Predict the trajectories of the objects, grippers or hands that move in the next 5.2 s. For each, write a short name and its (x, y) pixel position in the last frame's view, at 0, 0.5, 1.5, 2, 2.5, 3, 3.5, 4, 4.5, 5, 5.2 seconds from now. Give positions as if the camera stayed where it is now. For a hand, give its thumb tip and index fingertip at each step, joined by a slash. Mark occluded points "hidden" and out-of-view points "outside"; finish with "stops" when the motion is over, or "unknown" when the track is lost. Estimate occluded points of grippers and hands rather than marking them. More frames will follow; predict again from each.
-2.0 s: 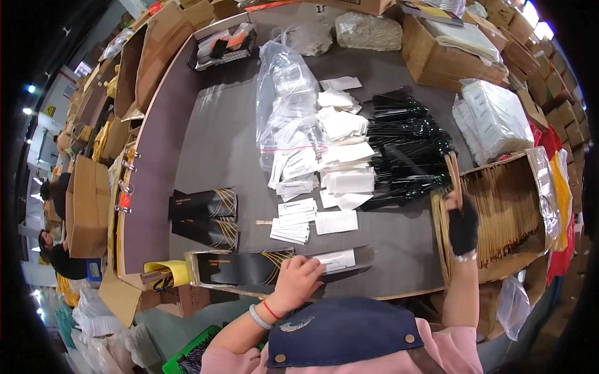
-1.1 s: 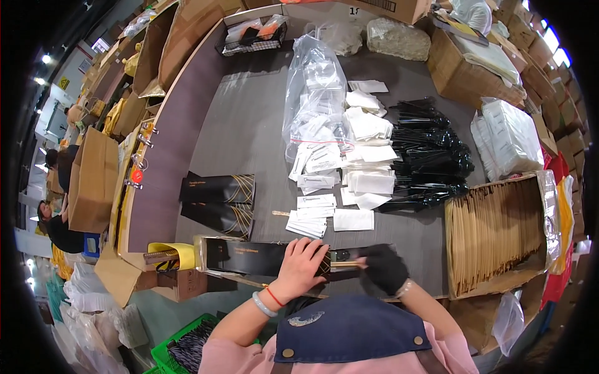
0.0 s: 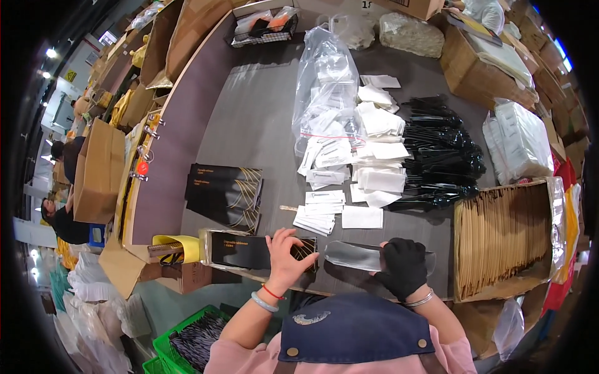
metal scoop guide: (373, 258) (335, 259) (363, 256) (363, 256) (363, 256) (363, 256) (363, 256) (363, 256) (379, 243) (368, 257) (339, 258)
black and gold paper sleeve: (260, 253) (261, 254) (262, 254) (262, 254) (262, 254) (262, 254) (263, 254) (280, 253) (253, 219) (224, 197) (224, 197)
pair of wooden chopsticks: hidden hidden hidden (418, 202) (411, 205) (362, 248) (350, 260) (353, 258) hidden hidden hidden
white napkin and sachet: hidden hidden (363, 219) (365, 218) (349, 256) (343, 258) (338, 261) hidden hidden hidden hidden
left hand: (314, 257)/(299, 245) (318, 240)/(311, 218) (349, 228)/(350, 218) (351, 227)/(350, 222) (334, 269)/(340, 256) (321, 280)/(329, 263) (313, 275)/(313, 247) (332, 272)/(339, 241) (288, 236)/(296, 229) (315, 257)/(301, 248) (316, 255)/(301, 237)
right hand: (373, 276)/(384, 248) (350, 265)/(356, 239) (484, 236)/(488, 232) (436, 214)/(442, 198) (431, 214)/(433, 203) (388, 251)/(394, 244) (378, 264)/(370, 249) (357, 262)/(361, 258) (380, 264)/(391, 237) (373, 273)/(380, 245) (342, 273)/(348, 248)

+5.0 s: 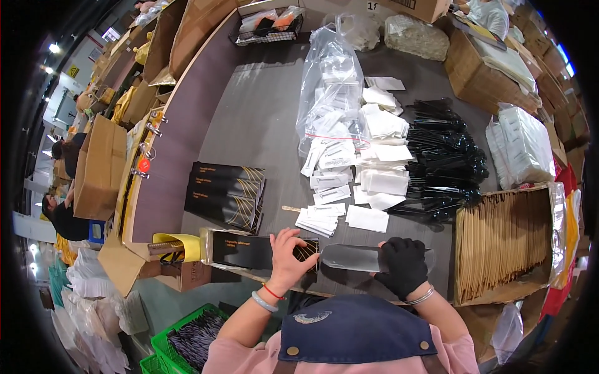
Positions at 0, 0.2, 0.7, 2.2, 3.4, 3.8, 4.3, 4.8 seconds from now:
metal scoop guide: (371, 259) (342, 260) (350, 258) (350, 258) (350, 258) (350, 258) (379, 248) (363, 262)
black and gold paper sleeve: (262, 252) (265, 250) (266, 252) (266, 252) (269, 254) (282, 252) (233, 202) (226, 195)
pair of wooden chopsticks: hidden hidden hidden (408, 219) (342, 260) hidden hidden hidden
white napkin and sachet: hidden hidden (328, 211) (348, 259) (339, 264) hidden hidden hidden
left hand: (317, 257)/(303, 248) (318, 255)/(304, 237) (321, 215)/(317, 206) (329, 280)/(338, 265) (324, 276)/(327, 247) (332, 268)/(345, 242) (290, 236)/(286, 229) (317, 258)/(302, 240)
right hand: (375, 275)/(383, 248) (344, 275)/(351, 249) (486, 254)/(493, 252) (431, 221)/(430, 215) (361, 267)/(350, 254) (347, 269)/(352, 254) (384, 268)/(395, 241) (367, 278)/(372, 250)

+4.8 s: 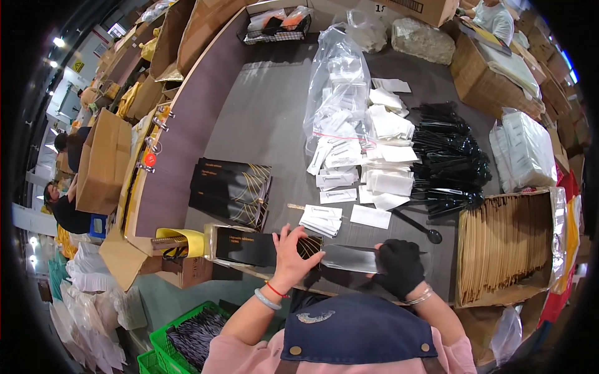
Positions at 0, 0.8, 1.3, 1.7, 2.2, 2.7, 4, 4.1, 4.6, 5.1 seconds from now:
metal scoop guide: (367, 260) (378, 258) (378, 258) (378, 258) (378, 258) (378, 258) (379, 256) (370, 259) stops
black and gold paper sleeve: (266, 249) (273, 250) (273, 250) (273, 250) (273, 250) (271, 249) (231, 192) stops
pair of wooden chopsticks: hidden hidden (517, 250) (426, 211) (404, 227) (348, 262) hidden hidden hidden hidden
black plastic spoon: (419, 227) (419, 227) (419, 227) (419, 226) (371, 254) (349, 250) hidden hidden hidden hidden
white napkin and sachet: hidden (326, 214) (366, 218) (356, 257) (352, 256) (342, 258) hidden hidden hidden hidden
white napkin and sachet: hidden hidden hidden hidden hidden hidden hidden hidden (336, 195) (386, 204)
left hand: (321, 256)/(306, 238) (318, 217)/(316, 209) (355, 224)/(359, 210) (344, 260)/(347, 247) (328, 283)/(338, 264) (325, 271)/(328, 242) (322, 256)/(306, 240) (322, 257)/(306, 238) (330, 205)/(324, 196) (379, 211)/(378, 200)
right hand: (370, 277)/(376, 249) (484, 267)/(490, 265) (484, 264)/(483, 263) (428, 244)/(438, 234) (397, 259)/(398, 253) (371, 265)/(367, 254) (379, 274)/(391, 247) (373, 276)/(384, 249) (440, 245)/(451, 235) (487, 268)/(491, 265)

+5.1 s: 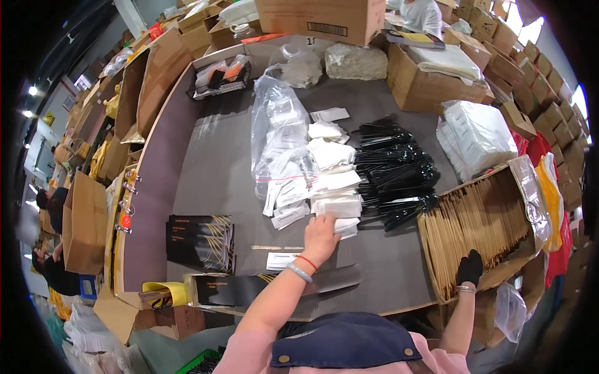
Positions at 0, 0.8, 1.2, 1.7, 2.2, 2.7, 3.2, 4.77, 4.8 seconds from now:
black and gold paper sleeve: (241, 290) (241, 290) (241, 290) (244, 290) (256, 289) (257, 293) (200, 241) stops
pair of wooden chopsticks: hidden (345, 236) (310, 294) (331, 277) (325, 284) hidden hidden hidden hidden
black plastic spoon: hidden hidden (315, 276) (336, 271) hidden hidden hidden hidden hidden
white napkin and sachet: (343, 227) (325, 279) (317, 286) (313, 286) hidden hidden hidden hidden hidden
left hand: (338, 236)/(334, 225) (315, 290)/(320, 272) (307, 307)/(310, 291) (300, 301)/(295, 278) (311, 301)/(310, 272) (307, 298)/(318, 284) (291, 284)/(276, 276) (318, 247)/(316, 233) (318, 247)/(316, 233)
right hand: (466, 257)/(471, 253) (376, 233)/(376, 227) (341, 283)/(339, 276) (366, 279)/(359, 269) (340, 285)/(334, 278) (336, 297)/(335, 272) (351, 289)/(356, 263) (470, 252)/(473, 248) (464, 249)/(467, 245)

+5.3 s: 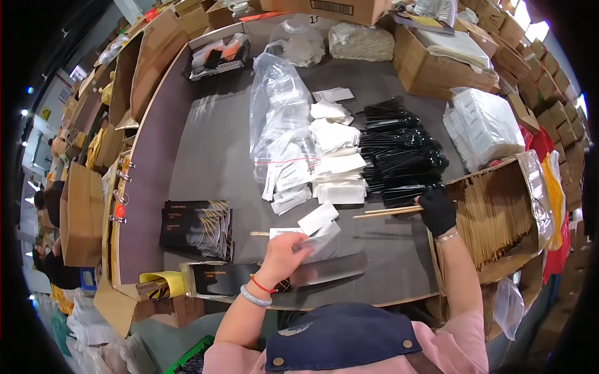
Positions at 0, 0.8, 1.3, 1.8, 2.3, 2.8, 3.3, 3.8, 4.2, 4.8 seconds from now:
metal scoop guide: (331, 269) (331, 269) (331, 269) (355, 250) (406, 308) (335, 273) (328, 271) stops
black and gold paper sleeve: (238, 279) (243, 278) (261, 276) (237, 266) (194, 230) stops
pair of wooden chopsticks: (388, 211) (327, 272) hidden hidden hidden hidden hidden hidden hidden hidden
white napkin and sachet: (320, 240) (316, 275) hidden hidden hidden hidden hidden hidden hidden hidden
folded white napkin: (318, 218) (318, 218) (318, 218) (318, 218) (318, 218) (318, 218) (318, 218) (315, 221) (320, 228) (319, 273)
left hand: (311, 254)/(310, 245) (291, 293)/(287, 265) (312, 283)/(312, 255) (277, 271)/(282, 262) (270, 269)/(263, 256) (293, 275)/(268, 252) (285, 238)/(281, 228) (308, 234)/(301, 224) (314, 240)/(308, 225) (311, 296)/(316, 279)
right hand: (419, 203)/(417, 201) (358, 272)/(350, 260) (321, 277)/(325, 269) (365, 267)/(370, 244) (414, 320)/(418, 305) (347, 285)/(350, 258) (425, 233)/(435, 222) (471, 244)/(476, 239) (432, 194)/(440, 182) (430, 205)/(439, 192)

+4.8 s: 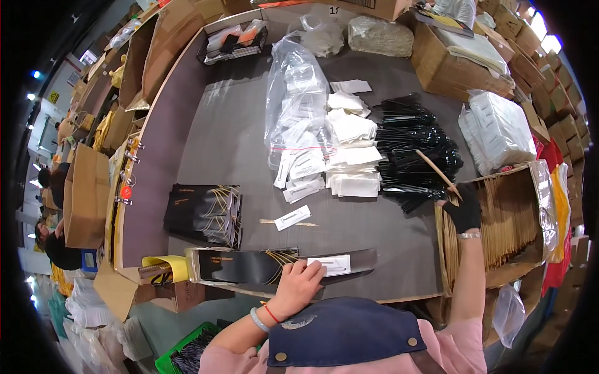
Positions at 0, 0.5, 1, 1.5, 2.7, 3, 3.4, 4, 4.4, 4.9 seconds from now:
metal scoop guide: (354, 262) (354, 262) (354, 262) (337, 261) (341, 265) stops
black and gold paper sleeve: (248, 266) (248, 266) (259, 267) (249, 262) (201, 215) stops
pair of wooden chopsticks: (438, 174) (336, 254) (341, 267) hidden hidden hidden hidden hidden hidden hidden
white printed sachet: (292, 218) (292, 218) (292, 218) (292, 218) (296, 216) (315, 217) (340, 218) (349, 219) (336, 262) (324, 263)
small stack of white napkins: hidden hidden hidden (357, 184) (357, 184) (358, 184) (345, 204) (339, 205) stops
left hand: (317, 289)/(324, 271) (304, 293)/(308, 270) (314, 282)/(316, 252) (295, 270)/(305, 260) (293, 224)/(286, 218) (342, 198)/(342, 192) (333, 225)/(340, 210) (337, 233)/(340, 222) (321, 277)/(329, 260) (309, 292)/(315, 272)
right hand: (442, 204)/(452, 192) (359, 274)/(362, 254) (358, 265)/(358, 260) (353, 274)/(360, 247) (446, 234)/(455, 227) (473, 252)/(479, 246) (475, 254)/(480, 249) (425, 202)/(431, 187) (429, 201)/(436, 186) (418, 230)/(430, 208)

